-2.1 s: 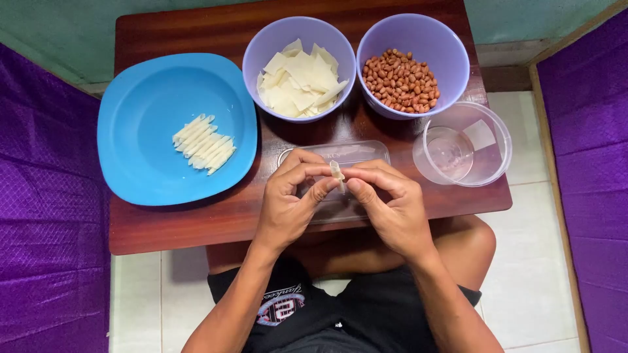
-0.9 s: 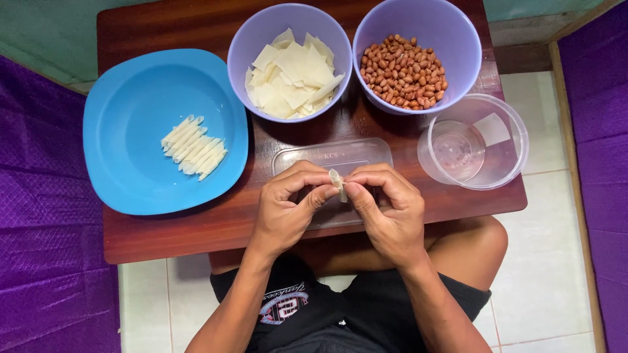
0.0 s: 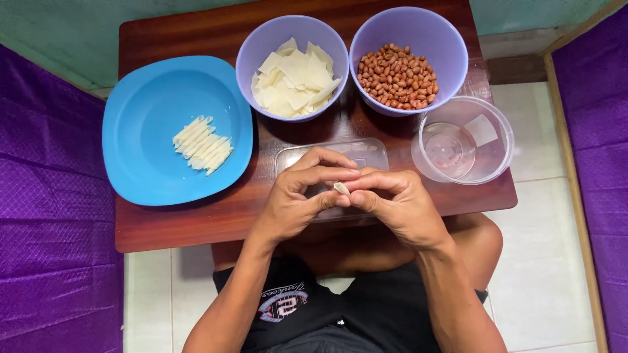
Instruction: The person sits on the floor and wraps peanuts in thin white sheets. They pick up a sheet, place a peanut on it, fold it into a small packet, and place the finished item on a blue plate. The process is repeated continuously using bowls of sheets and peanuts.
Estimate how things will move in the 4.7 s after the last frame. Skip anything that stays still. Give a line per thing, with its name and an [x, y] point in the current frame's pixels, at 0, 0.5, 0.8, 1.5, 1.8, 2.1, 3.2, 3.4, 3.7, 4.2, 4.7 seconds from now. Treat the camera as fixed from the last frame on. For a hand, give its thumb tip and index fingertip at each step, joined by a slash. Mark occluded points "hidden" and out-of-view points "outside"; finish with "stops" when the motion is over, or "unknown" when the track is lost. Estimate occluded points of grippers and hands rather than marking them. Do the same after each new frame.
rolled white wrapper packet: [341, 188] [347, 191] [357, 186] [358, 189] [362, 184] [366, 183] [381, 182] [387, 182] [389, 182] [331, 196] [206, 190]
left hand: [353, 201]/[358, 173] [346, 199]/[348, 169] [336, 176]/[336, 167] [350, 194]/[349, 197] [349, 192]/[348, 186] [360, 190]/[365, 173] [368, 198]/[369, 191] [364, 197]/[365, 182] [352, 191]/[351, 178] [329, 207]/[328, 182] [193, 199]/[190, 191]
right hand: [346, 197]/[340, 197] [353, 198]/[346, 195] [359, 190]/[355, 189] [352, 200]/[348, 190] [354, 196]/[354, 185] [339, 191]/[337, 192] [380, 188]/[370, 178] [388, 187]/[376, 175] [392, 187]/[381, 176] [330, 209]/[324, 204] [207, 192]/[197, 191]

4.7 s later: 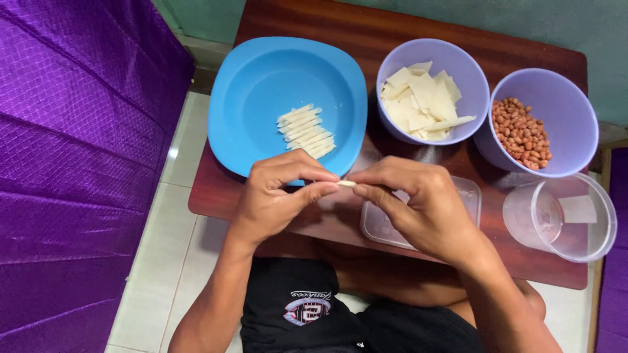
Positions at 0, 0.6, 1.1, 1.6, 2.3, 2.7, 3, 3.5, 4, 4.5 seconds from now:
rolled white wrapper packet: [346, 183] [285, 107] [289, 109] [289, 107] [297, 108] stops
thin white wrapper sheet: hidden hidden hidden hidden hidden hidden [468, 122] [462, 107] [465, 97] [464, 96]
left hand: [337, 188]/[338, 180] [272, 106]/[277, 100] [273, 112]/[280, 110] [275, 104]/[279, 109] [362, 106]/[372, 98] [464, 76]/[476, 66] [465, 87]/[480, 71] [458, 115]/[481, 58] [454, 98]/[484, 39] [472, 90]/[475, 91]
right hand: [359, 188]/[349, 183] [302, 103]/[298, 103] [303, 101]/[295, 104] [304, 100]/[296, 102] [485, 99]/[467, 81] [482, 136]/[486, 130] [496, 123]/[486, 107] [474, 121]/[503, 56] [467, 113]/[485, 70] [473, 99]/[475, 84]

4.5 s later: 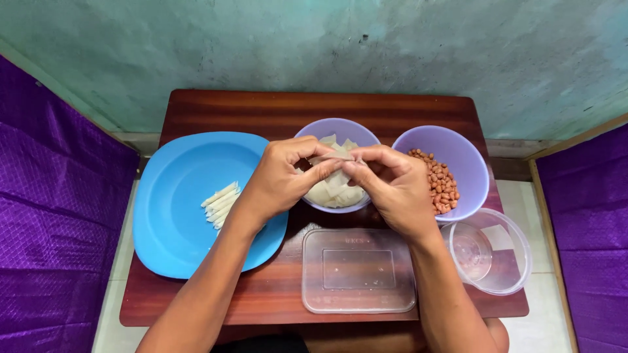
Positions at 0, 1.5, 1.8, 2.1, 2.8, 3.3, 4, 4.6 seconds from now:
left hand: [340, 165]/[343, 165] [334, 163]/[341, 176] [336, 166]/[341, 170] [336, 173]/[338, 171] [341, 173]/[338, 178] [334, 165]/[338, 180] [335, 169]/[341, 173] [341, 183]/[340, 176]
right hand: [349, 168]/[348, 156] [351, 174]/[358, 146] [349, 174]/[349, 164] [351, 174]/[349, 166] [349, 174]/[347, 168] [352, 172]/[348, 165] stops

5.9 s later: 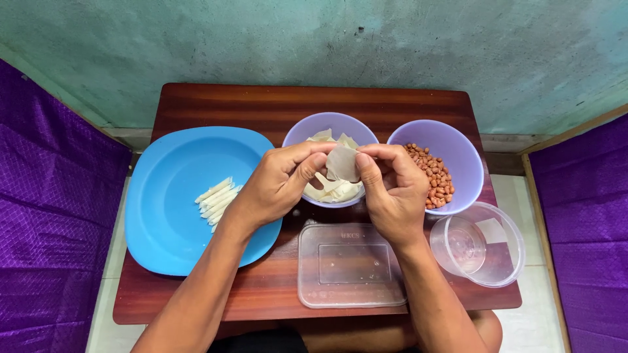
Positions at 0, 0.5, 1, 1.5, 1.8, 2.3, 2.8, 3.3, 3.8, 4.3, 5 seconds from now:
thin white wrapper sheet: [342, 164] [344, 158] [339, 171] [339, 170] [337, 171] [334, 171] [334, 171] [335, 174] [334, 173] [339, 178] [343, 180]
left hand: [322, 157]/[340, 147] [324, 163]/[334, 142] [329, 164]/[332, 158] [332, 167]/[333, 163] [328, 159]/[332, 158] [332, 164]/[332, 151] [334, 165]/[334, 163] [333, 163]/[334, 169] [334, 164]/[335, 170] [336, 167]/[338, 171] [327, 155]/[330, 165]
right hand: [358, 156]/[356, 150] [364, 156]/[363, 146] [347, 165]/[352, 142] [346, 164]/[348, 147] [347, 166]/[347, 146] [341, 168]/[337, 164] [341, 165]/[337, 165] [342, 166]/[336, 168] [341, 167]/[336, 168] [345, 164]/[341, 168] [352, 162]/[347, 162]

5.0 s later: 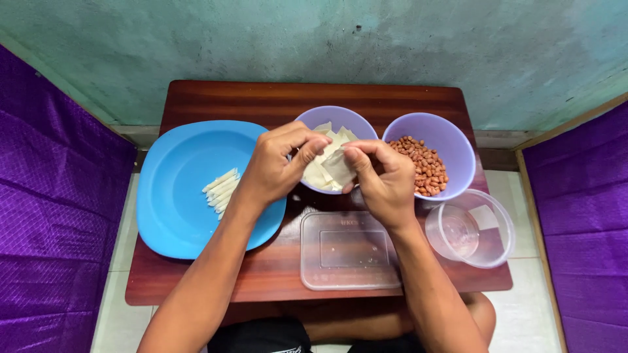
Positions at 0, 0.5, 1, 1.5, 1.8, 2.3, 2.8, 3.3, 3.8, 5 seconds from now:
thin white wrapper sheet: [339, 167] [360, 213] [347, 247] [349, 237] [343, 244] [343, 244] [343, 244] [343, 244] [343, 244] [349, 232]
left hand: [324, 140]/[327, 151] [333, 199]/[335, 211] [342, 247]/[345, 236] [343, 244]/[342, 242] [373, 206]/[381, 190] [386, 183]/[388, 183] [375, 177]/[387, 177] [373, 179]/[384, 175] [374, 206]/[380, 196] [343, 249]/[341, 246]
right hand: [348, 147]/[342, 149] [369, 211]/[366, 210] [359, 256]/[357, 249] [360, 243]/[356, 239] [415, 189]/[406, 180] [394, 168]/[387, 156] [436, 153]/[426, 157] [412, 166]/[407, 167] [412, 211]/[411, 209] [353, 248]/[353, 238]

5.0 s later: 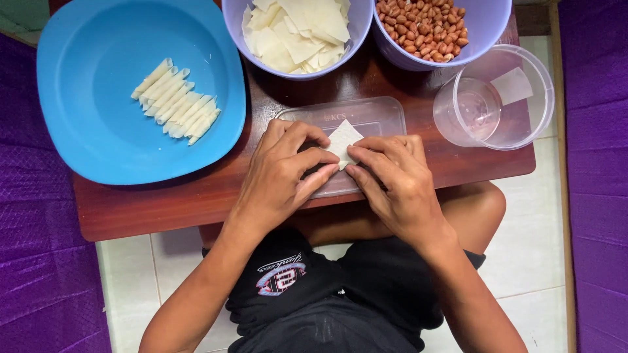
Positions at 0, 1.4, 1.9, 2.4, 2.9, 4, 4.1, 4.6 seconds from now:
left hand: [337, 166]/[334, 163] [343, 164]/[340, 162] [340, 169]/[343, 153] [341, 167]/[340, 162] [341, 166]/[340, 162] [341, 157]/[339, 153] stops
right hand: [349, 164]/[349, 151] [354, 164]/[348, 159] [351, 167]/[350, 163] [353, 166]/[350, 163] [352, 160]/[351, 157] [350, 152]/[348, 151] stops

